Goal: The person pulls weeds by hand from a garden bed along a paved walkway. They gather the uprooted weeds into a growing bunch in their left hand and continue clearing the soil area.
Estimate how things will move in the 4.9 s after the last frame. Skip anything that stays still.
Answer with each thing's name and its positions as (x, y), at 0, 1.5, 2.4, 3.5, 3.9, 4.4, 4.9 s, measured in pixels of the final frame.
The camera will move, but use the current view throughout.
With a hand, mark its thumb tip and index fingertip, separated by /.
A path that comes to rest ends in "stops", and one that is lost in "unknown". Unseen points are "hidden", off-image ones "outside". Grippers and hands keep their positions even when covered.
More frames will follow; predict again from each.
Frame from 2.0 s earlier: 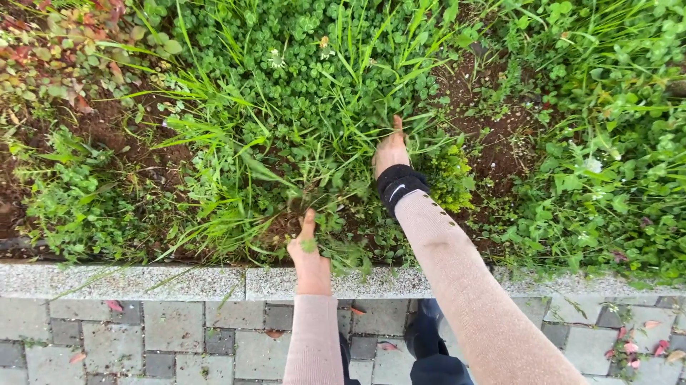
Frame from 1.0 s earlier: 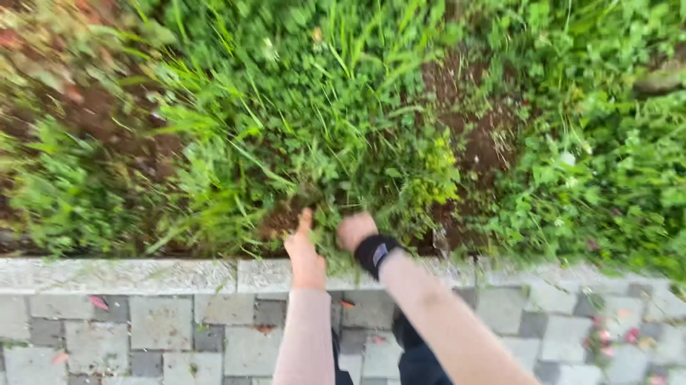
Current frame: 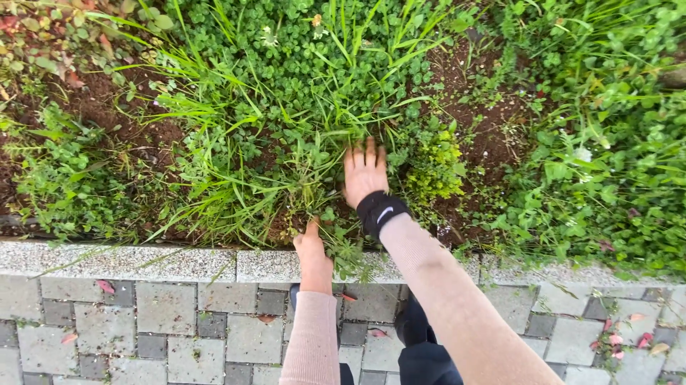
bunch of weeds with roots: (319, 209) (307, 215) (302, 215) (313, 207) (321, 220) (323, 219) (317, 227)
grass clump with soil-covered roots: hidden (369, 133) (375, 139) (371, 140) (377, 159) (353, 169) (373, 190)
left hand: (315, 221)/(314, 236) (303, 221)/(306, 234) (296, 218)/(296, 231) (314, 214)/(323, 224) (320, 224)/(329, 232) (323, 226)/(327, 232) (323, 227)/(326, 241)
right hand: (346, 188)/(351, 145) (344, 148)/(340, 135) (360, 150)/(362, 153) (353, 158)/(357, 165) (359, 173)/(363, 183) (355, 188)/(366, 183) (380, 198)/(378, 203)

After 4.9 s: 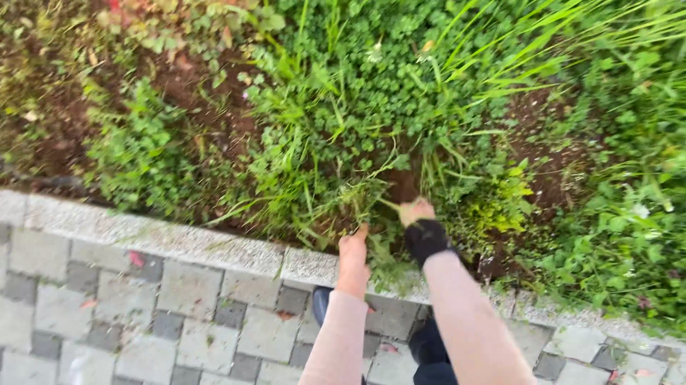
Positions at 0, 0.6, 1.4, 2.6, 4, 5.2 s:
bunch of weeds with roots: (359, 222) (354, 237) (271, 276) (267, 255) (263, 233) (314, 209)
grass tuft with brown roots: hidden hidden hidden (375, 187) (365, 176) (419, 191)
left hand: (367, 224)/(364, 238) (374, 237)/(366, 249) (271, 278)/(274, 276) (277, 262)/(268, 259) (272, 251)/(266, 243) (338, 225)/(318, 228)
right hand: (411, 204)/(408, 208) (410, 207)/(416, 213) (339, 237)/(335, 230) (350, 188)/(366, 195) (349, 193)/(364, 183) (409, 214)/(414, 219)

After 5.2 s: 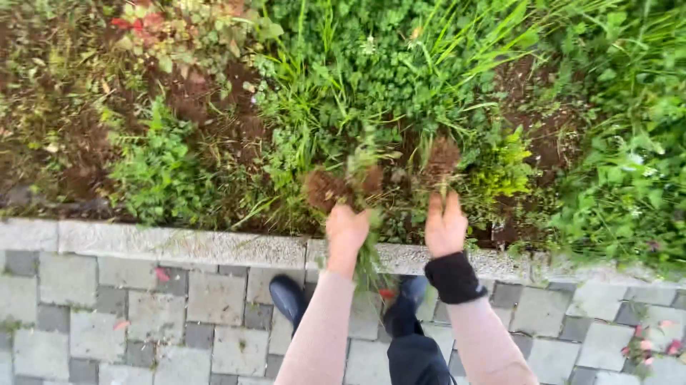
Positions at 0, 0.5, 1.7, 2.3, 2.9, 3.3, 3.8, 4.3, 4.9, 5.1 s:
bunch of weeds with roots: (348, 198) (377, 139) (379, 150) (360, 206) (353, 201) (348, 198) (349, 194) (351, 198) (341, 166) (341, 170)
grass tuft with brown roots: (442, 169) (442, 144) (444, 116) (373, 185) hidden hidden hidden hidden hidden hidden
long-bladed weed clump: hidden hidden hidden hidden hidden (434, 111) (430, 123) (429, 128) (410, 124) (417, 129)
left hand: (373, 209)/(353, 216) (383, 165)/(374, 167) (380, 164)/(379, 157) (373, 200)/(369, 209) (368, 194)/(364, 198) (363, 195)/(369, 204) (365, 194)/(365, 200) (367, 192)/(363, 202) (370, 169)/(356, 189) (369, 167)/(352, 187)
right hand: (437, 190)/(440, 196) (437, 171)/(443, 173) (448, 156)/(451, 145) (377, 210)/(376, 205) (380, 198)/(374, 181) (407, 144)/(428, 116) (417, 137)/(421, 140) (412, 142)/(420, 141) (406, 136)/(406, 144) (408, 141)/(410, 148)

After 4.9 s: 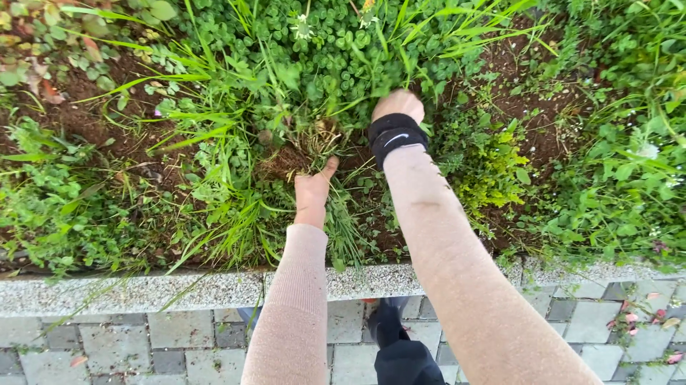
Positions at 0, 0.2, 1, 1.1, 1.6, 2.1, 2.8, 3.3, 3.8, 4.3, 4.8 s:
bunch of weeds with roots: (311, 163) (311, 167) (314, 161) (305, 177) (296, 225) (305, 219) (312, 226) (311, 226) (309, 225) (306, 214) (278, 209)
long-bladed weed clump: (399, 94) (408, 101) (423, 113) (448, 104) (327, 225) hidden hidden hidden hidden hidden hidden
left hand: (348, 165)/(333, 188) (347, 162)/(328, 185) (341, 162)/(316, 177) (333, 177)/(307, 192) (329, 226)/(309, 239) (327, 227)/(316, 232) (337, 231)/(327, 236) (341, 233)/(332, 238) (336, 229)/(328, 229) (330, 227)/(317, 233) (307, 220)/(307, 208)
right hand: (394, 110)/(395, 119) (397, 117)/(399, 125) (409, 138)/(412, 141) (437, 125)/(434, 124) (346, 238)/(350, 217) (380, 151)/(403, 140) (424, 147)/(435, 138) (427, 156)/(426, 161) (430, 158)/(431, 163) (340, 178)/(349, 178) (321, 193)/(313, 186)

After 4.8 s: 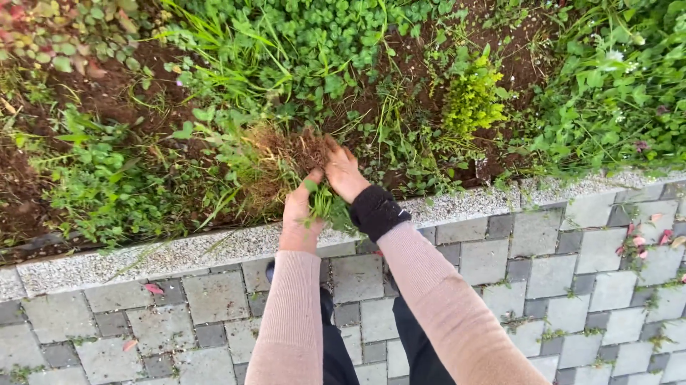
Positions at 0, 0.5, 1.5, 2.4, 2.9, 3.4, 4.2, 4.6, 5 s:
bunch of weeds with roots: (292, 171) (316, 164) (323, 174) (308, 180) (309, 175) (309, 173) (311, 180) (308, 181) (302, 177)
left hand: (318, 174)/(316, 170) (342, 169)/(337, 161) (334, 177)/(333, 176) (318, 185)/(317, 181) (326, 178)/(325, 175) (326, 177)/(325, 175) (324, 185)/(323, 181) (325, 178)/(323, 175) (320, 181)/(317, 177)
right hand: (327, 162)/(319, 158) (390, 106)/(383, 76) (398, 136)/(403, 134) (382, 113)/(384, 91) (384, 116)/(387, 109) (388, 128)/(393, 114) (341, 165)/(341, 156) (342, 184)/(339, 162) (399, 112)/(416, 93)

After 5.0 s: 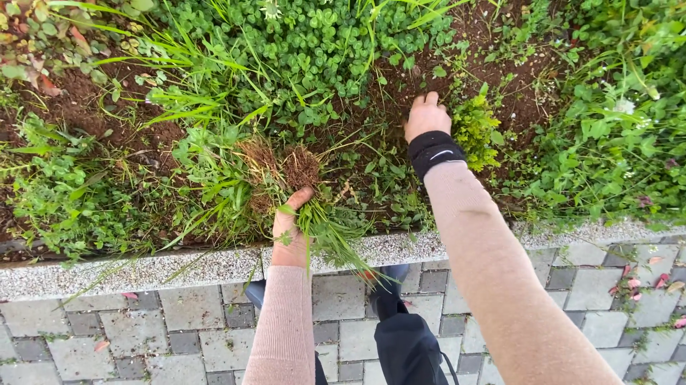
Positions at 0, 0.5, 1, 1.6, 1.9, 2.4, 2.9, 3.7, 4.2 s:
bunch of weeds with roots: (292, 190) (295, 192) (297, 193) (302, 198) (303, 201) (303, 195) (301, 199) (296, 201) (299, 205)
small leafy weed: hidden hidden hidden (407, 151) (407, 150) (392, 170) (396, 143) hidden hidden
left hand: (310, 196)/(308, 190) (309, 195)/(308, 191) (314, 199)/(314, 192) (317, 204)/(316, 198) (321, 204)/(320, 197) (319, 204)/(318, 197) (317, 204)/(316, 197) (318, 197)/(316, 198) (324, 202)/(318, 206)
right hand: (402, 120)/(422, 100) (397, 142)/(396, 137) (380, 164)/(385, 160) (399, 159)/(405, 143) (405, 152)/(414, 146) (389, 185)/(399, 189) (403, 153)/(403, 151) (323, 225)/(320, 192) (405, 181)/(419, 164)

